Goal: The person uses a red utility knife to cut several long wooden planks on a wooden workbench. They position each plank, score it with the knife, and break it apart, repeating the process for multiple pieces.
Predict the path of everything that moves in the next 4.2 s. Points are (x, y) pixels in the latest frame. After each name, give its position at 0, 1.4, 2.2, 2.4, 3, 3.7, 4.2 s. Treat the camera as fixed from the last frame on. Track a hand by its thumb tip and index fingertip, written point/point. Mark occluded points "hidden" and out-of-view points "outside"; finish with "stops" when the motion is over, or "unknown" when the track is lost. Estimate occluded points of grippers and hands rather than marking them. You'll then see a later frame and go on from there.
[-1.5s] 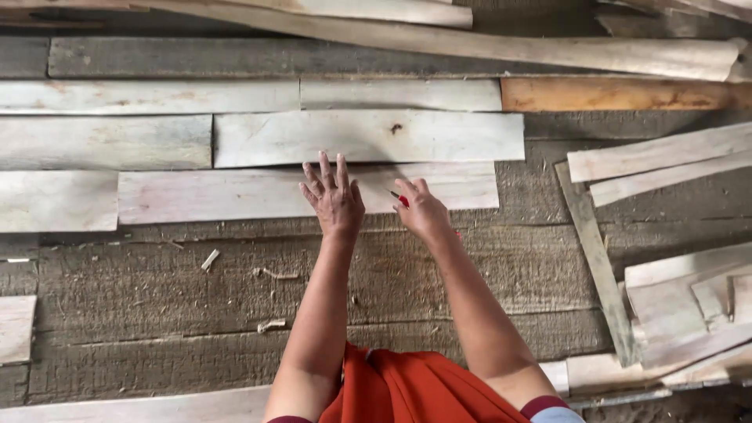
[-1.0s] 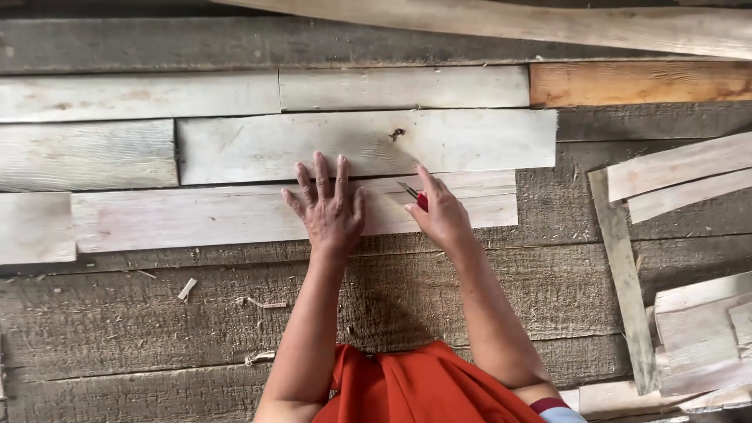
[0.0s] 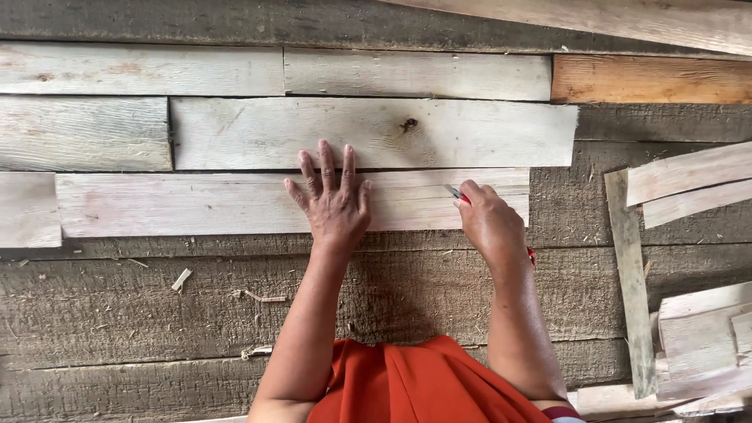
red utility knife: (465, 199) (437, 194) (444, 247) (439, 291) (561, 359) (666, 229) (674, 231)
pair of narrow pinkish veneer strips: (696, 181) (696, 181) (696, 181) (696, 181) (696, 181) (696, 181) (740, 159)
left hand: (367, 182)/(349, 147) (366, 180)/(349, 145) (394, 279)/(384, 242) (412, 329)/(401, 290) (507, 377)/(509, 344) (636, 321)/(624, 289) (644, 192)/(602, 178)
right hand: (459, 206)/(461, 198) (422, 200)/(429, 168) (442, 261)/(444, 250) (438, 303)/(441, 293) (555, 366)/(557, 354) (657, 234)/(659, 222) (681, 207)/(679, 211)

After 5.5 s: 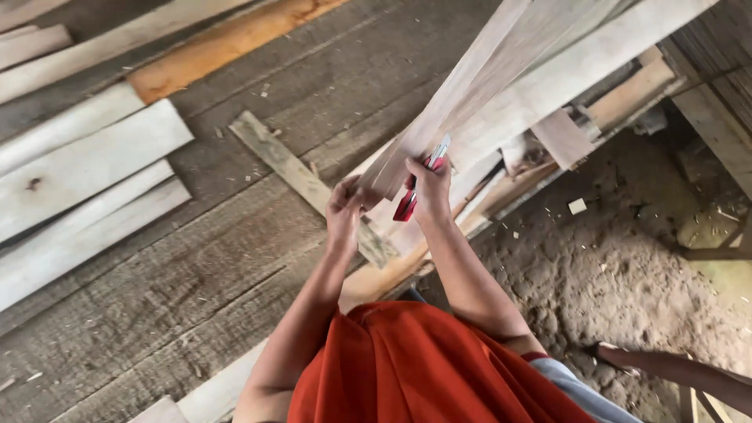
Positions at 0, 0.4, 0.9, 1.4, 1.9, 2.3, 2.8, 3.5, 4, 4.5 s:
red utility knife: (418, 186) (493, 185) (496, 140) (477, 132) (481, 135) (480, 138) (477, 141) (480, 135) (502, 89) (463, 114)
pair of narrow pinkish veneer strips: (461, 82) (541, 99) (550, 93) (551, 107) stops
long pale wide veneer plank: (518, 72) (518, 72) (518, 72) (518, 72) (518, 72) (524, 62) (523, 70) (512, 61) (462, 66) (444, 60)
left hand: (364, 189)/(360, 177) (439, 157)/(430, 148) (447, 152)/(437, 143) (425, 143)/(419, 127) (428, 156)/(420, 139) (444, 142)/(444, 125) (445, 141)/(452, 143) (458, 90)/(455, 97) (390, 104)/(377, 126) (398, 151)/(408, 102)
right hand: (405, 161)/(419, 160) (483, 169)/(491, 167) (479, 129)/(481, 111) (466, 137)/(458, 119) (469, 137)/(466, 122) (468, 138)/(467, 125) (466, 140)/(466, 131) (470, 134)/(467, 122) (493, 60)/(496, 65) (441, 92)/(449, 101)

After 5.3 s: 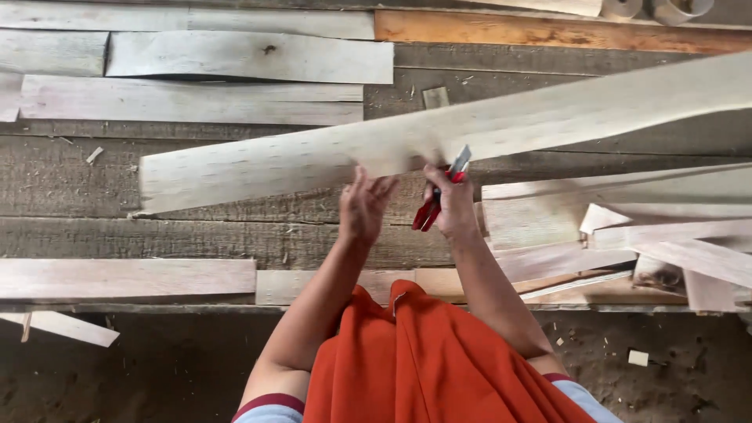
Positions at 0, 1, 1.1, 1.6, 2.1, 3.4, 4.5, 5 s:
red utility knife: (442, 190) (484, 208) (503, 217) (546, 183) (573, 163) (525, 154) (587, 151) (580, 142)
weathered wooden straightedge slat: (448, 159) (464, 193) (473, 204) (525, 156) (568, 145) (589, 153) (596, 141) (569, 135)
long pale wide veneer plank: (441, 135) (371, 160) (366, 159) (358, 162) (384, 157) (383, 140) (389, 129) (373, 171)
left hand: (362, 171)/(372, 178) (322, 176)/(324, 180) (320, 177)/(321, 180) (318, 180)/(303, 194) (447, 185)/(437, 152) (441, 150)/(449, 138) (446, 136)/(467, 118) (444, 181)/(457, 145)
right hand: (425, 166)/(435, 180) (452, 222)/(478, 207) (470, 235)/(487, 215) (512, 191)/(528, 182) (552, 154)/(563, 163) (516, 150)/(515, 135) (572, 155)/(598, 141) (554, 139)/(578, 129)

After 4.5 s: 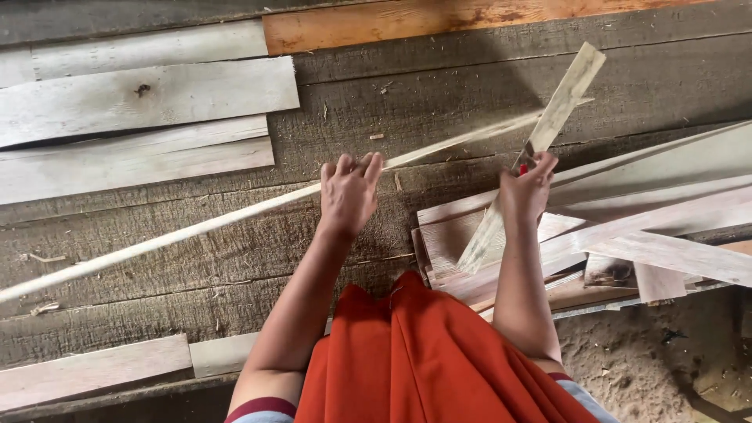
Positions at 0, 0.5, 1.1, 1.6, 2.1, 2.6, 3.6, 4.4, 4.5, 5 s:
red utility knife: (523, 170) (508, 174) (414, 206) (405, 235) (450, 182) (394, 225) (471, 159) (386, 178) (384, 175) (395, 199)
weathered wooden straightedge slat: (532, 156) (497, 163) (399, 189) (382, 198) (380, 196) (373, 193) stops
long pale wide veneer plank: (288, 197) (290, 228) (272, 222) (274, 216) stops
left hand: (361, 185)/(381, 159) (374, 221)/(381, 180) (354, 214)/(358, 167) (372, 201)/(363, 169) (383, 207)/(366, 174) (370, 214)/(358, 173) (378, 212)/(359, 169) (376, 205)/(365, 166) stops
right hand: (507, 176)/(533, 159) (480, 172)/(506, 158) (386, 206)/(399, 178) (390, 237)/(396, 197) (431, 188)/(435, 183) (377, 231)/(385, 194) (474, 137)/(474, 130) (378, 174)/(384, 172) (376, 173)/(383, 171) (370, 170)/(376, 168)

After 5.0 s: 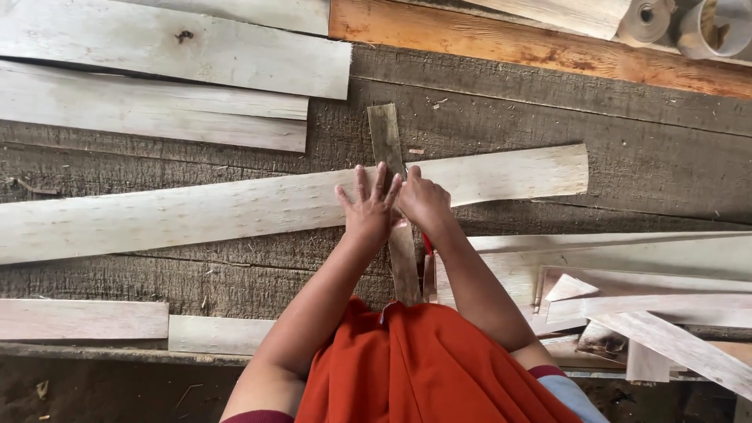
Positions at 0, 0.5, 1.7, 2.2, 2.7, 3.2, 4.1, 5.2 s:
red utility knife: (421, 221) (424, 246) (423, 220) (427, 248) (441, 272) (417, 201) (430, 267) (422, 222)
right hand: (404, 186)/(409, 184) (407, 218)/(413, 216) (404, 184)/(411, 183) (408, 221)/(415, 218) (420, 244)/(426, 241) (406, 184)/(414, 183) (413, 243)/(420, 232) (400, 197)/(410, 193)

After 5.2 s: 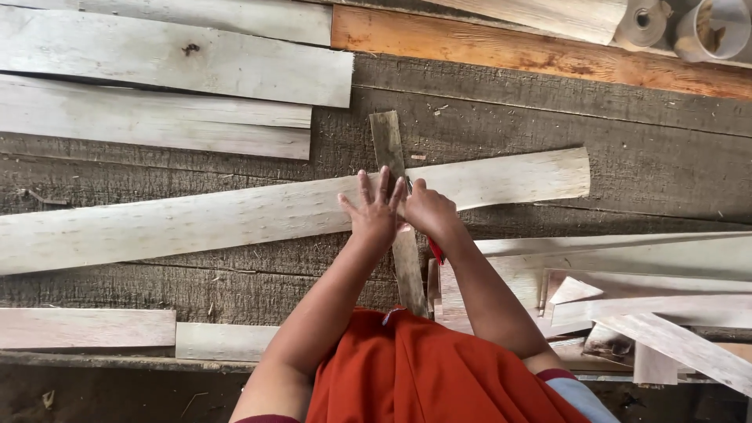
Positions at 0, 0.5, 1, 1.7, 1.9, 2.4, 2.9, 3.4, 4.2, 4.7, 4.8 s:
red utility knife: (425, 226) (433, 265) (431, 280) (424, 279) (424, 279) (424, 279) (424, 279) (426, 281) (420, 202) (425, 262) (427, 272)
right hand: (403, 201)/(413, 197) (414, 240)/(422, 235) (414, 251)/(428, 249) (486, 191)/(490, 195) (484, 193)/(498, 195) (479, 194)/(493, 201) (487, 197)/(499, 210) (416, 268)/(431, 259) (421, 205)/(424, 195) (424, 251)/(425, 243) (426, 263)/(427, 253)

